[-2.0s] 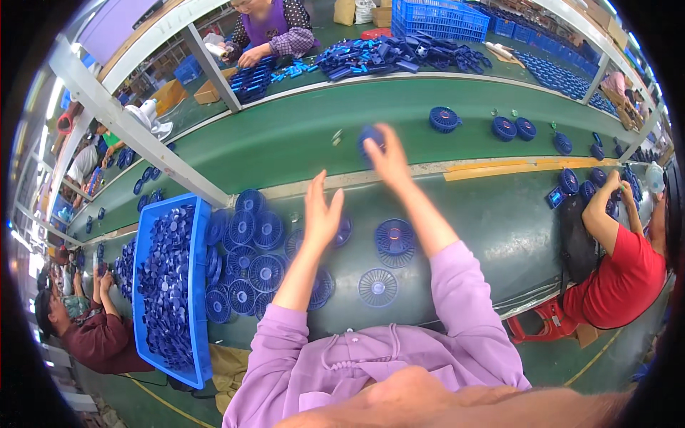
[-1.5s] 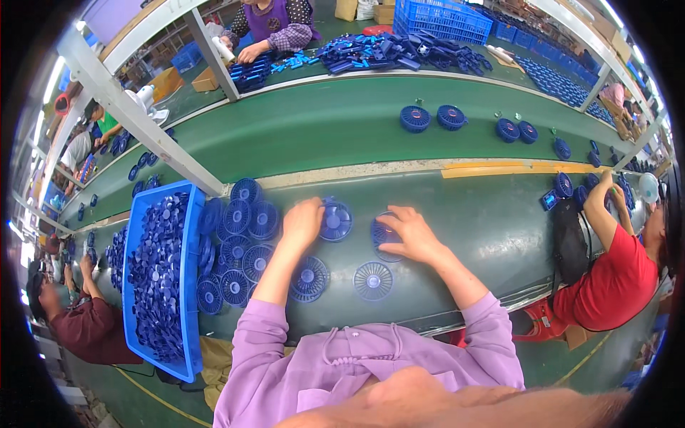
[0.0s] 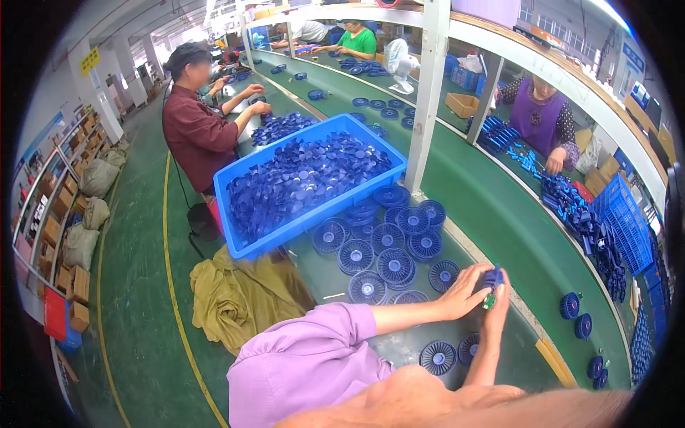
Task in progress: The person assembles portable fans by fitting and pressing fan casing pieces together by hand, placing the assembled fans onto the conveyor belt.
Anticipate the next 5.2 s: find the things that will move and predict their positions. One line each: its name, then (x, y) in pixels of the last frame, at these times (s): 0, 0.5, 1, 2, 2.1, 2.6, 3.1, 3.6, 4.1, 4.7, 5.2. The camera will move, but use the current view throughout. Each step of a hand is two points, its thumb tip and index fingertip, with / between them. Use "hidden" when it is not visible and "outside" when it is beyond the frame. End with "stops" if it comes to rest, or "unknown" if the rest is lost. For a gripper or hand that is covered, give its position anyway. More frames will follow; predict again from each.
blue fan casing with motor: (492, 280) (558, 291) stops
round blue fan grille: (497, 279) (559, 290) stops
left hand: (485, 292)/(488, 267) (407, 327)/(420, 308) (428, 322)/(445, 299) (406, 399)/(427, 398) (405, 402)/(426, 400) (412, 389)/(427, 392) (415, 379)/(432, 381) (413, 380)/(427, 380) (414, 382)/(424, 381) (408, 378)/(415, 379) (410, 387)/(418, 388)
right hand: (503, 284)/(503, 270) (479, 347)/(499, 325) (468, 336)/(486, 321) (468, 321)/(489, 311) (470, 318)/(491, 311) (472, 313)/(493, 310) (474, 308)/(491, 304) unknown

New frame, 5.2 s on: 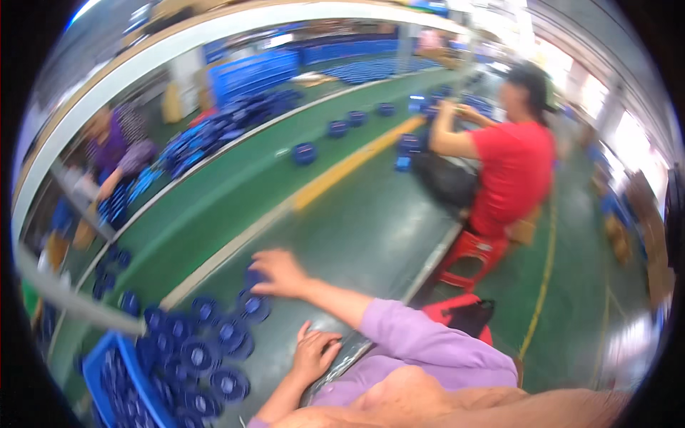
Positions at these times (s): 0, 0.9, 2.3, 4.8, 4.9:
left hand: (338, 346)/(338, 339) (349, 337)/(350, 331) (338, 333)/(335, 331) (342, 335)/(339, 328) (343, 335)/(340, 328)
right hand: (257, 290)/(254, 266) (270, 282)/(262, 261) unknown

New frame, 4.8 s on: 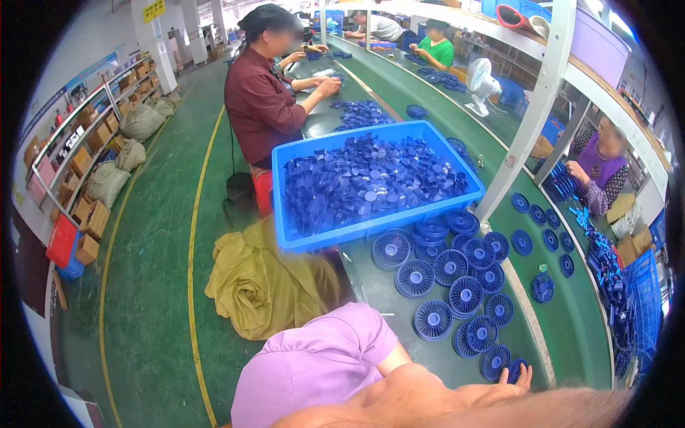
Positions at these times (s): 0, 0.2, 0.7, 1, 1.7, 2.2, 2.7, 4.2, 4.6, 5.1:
round blue fan grille: (517, 371) (517, 371) (517, 371) (517, 371) (517, 371) (517, 371) (517, 371) (519, 375) (567, 369) (566, 368)
left hand: (431, 424)/(437, 422) (430, 425)/(436, 423) (429, 426)/(436, 425) (428, 427)/(436, 426) outside/(435, 427) outside (425, 427)/outside outside stops

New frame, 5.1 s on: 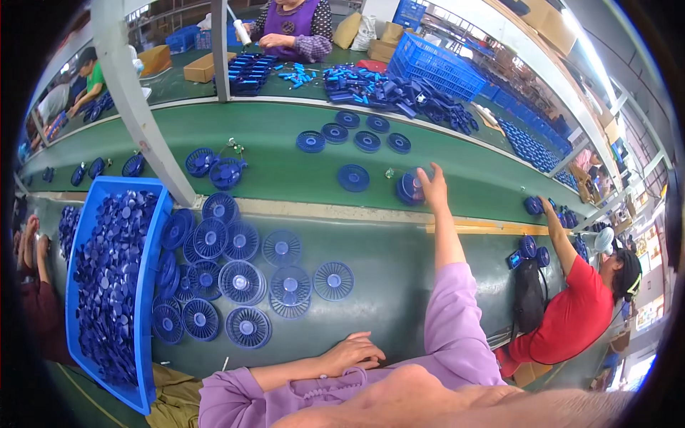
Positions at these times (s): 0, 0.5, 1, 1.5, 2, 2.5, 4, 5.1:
round blue fan grille: (411, 188) (408, 191) (379, 254) (422, 262) (404, 216) (528, 209) stops
blue fan casing with motor: (409, 190) (406, 193) (357, 250) (398, 255) (403, 217) (528, 209) stops
round blue fan grille: (398, 142) (398, 142) (398, 142) (398, 142) (398, 142) (424, 151) (423, 250) (423, 250)
round blue fan grille: (335, 133) (335, 133) (335, 133) (335, 133) (335, 133) (335, 133) (380, 175) (405, 286)
left hand: (375, 365)/(379, 358) (362, 345)/(367, 339) (292, 211)/(315, 205) (333, 239)/(317, 215) (354, 251)/(331, 221) (379, 309)/(388, 296) (385, 310)/(391, 300) (396, 321)/(403, 313)
right hand: (418, 171)/(427, 166) (392, 200)/(409, 175) (317, 260)/(329, 207) (333, 227)/(309, 217) (365, 213)/(372, 192) (424, 157)/(433, 145) (372, 172)/(367, 167) (399, 188)/(403, 177)

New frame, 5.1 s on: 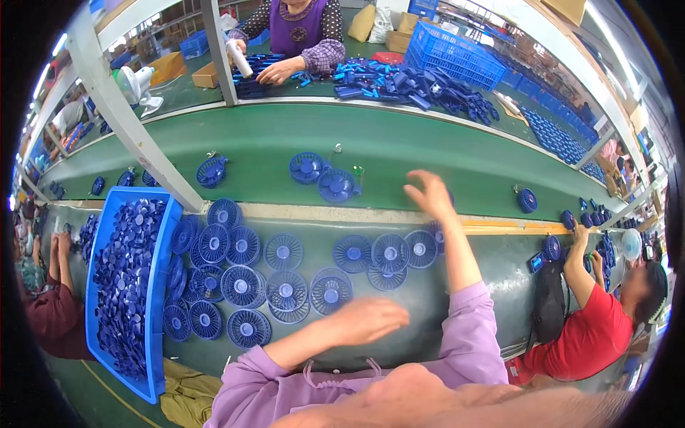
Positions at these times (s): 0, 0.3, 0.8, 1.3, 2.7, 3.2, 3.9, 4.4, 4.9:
round blue fan grille: (443, 200) (433, 194) (423, 249) (411, 244) (309, 283) (328, 307) (437, 206) (531, 225) (531, 225)
round blue fan grille: (352, 254) (352, 254) (352, 254) (352, 254) (352, 254) (352, 254) (352, 254) (355, 245) (371, 233)
blue fan casing with motor: (337, 186) (347, 190) (338, 199) (313, 259) (298, 296) (323, 322) (437, 209) (530, 226) (530, 226)
blue fan casing with motor: (307, 168) (307, 168) (314, 184) (266, 223) stops
blue fan casing with motor: (212, 171) (212, 171) (212, 171) (212, 171) (212, 171) (212, 171) (212, 171) (303, 176) (339, 216)
left hand: (396, 331)/(404, 323) (338, 205)/(338, 182) (312, 182)/(320, 174) (305, 234)/(313, 221) (295, 209)/(311, 198) (306, 221)/(310, 200) (329, 194)/(325, 181) (289, 167)/(283, 157) (321, 211)/(325, 190)
right hand: (408, 187)/(413, 175) (422, 205)/(431, 181) (413, 258)/(412, 231) (410, 232)/(398, 209) (312, 252)/(317, 208) (325, 236)/(327, 200) (394, 188)/(416, 170) (338, 248)/(343, 216) (365, 205)/(367, 188)

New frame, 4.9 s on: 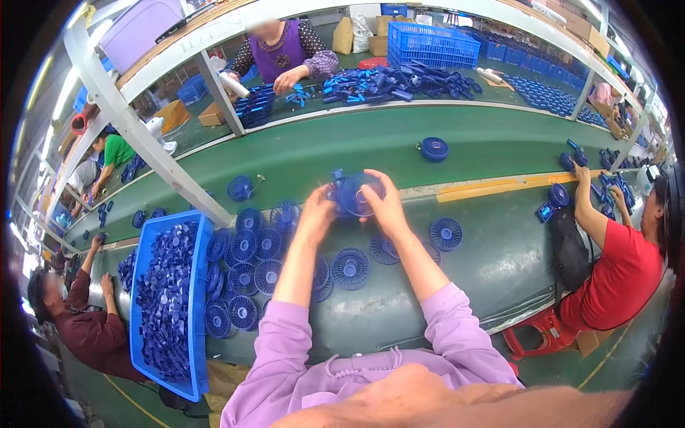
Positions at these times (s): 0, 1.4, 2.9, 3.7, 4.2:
round blue fan grille: (350, 267) (350, 267) (349, 271) (341, 213) (326, 223)
round blue fan grille: (362, 195) (341, 218) (429, 147) stops
blue fan casing with motor: (341, 195) (340, 217) (429, 149) stops
blue fan casing with motor: (241, 188) (241, 188) (291, 184) (326, 227) (321, 225)
left hand: (332, 202)/(334, 185) (332, 217)/(322, 201) (286, 175)/(283, 169) (304, 208)/(322, 201) (300, 213)/(318, 203)
right hand: (365, 186)/(366, 173) (340, 213)/(334, 198) (361, 284)/(344, 265) (340, 216)/(346, 178) (325, 239)/(320, 197)

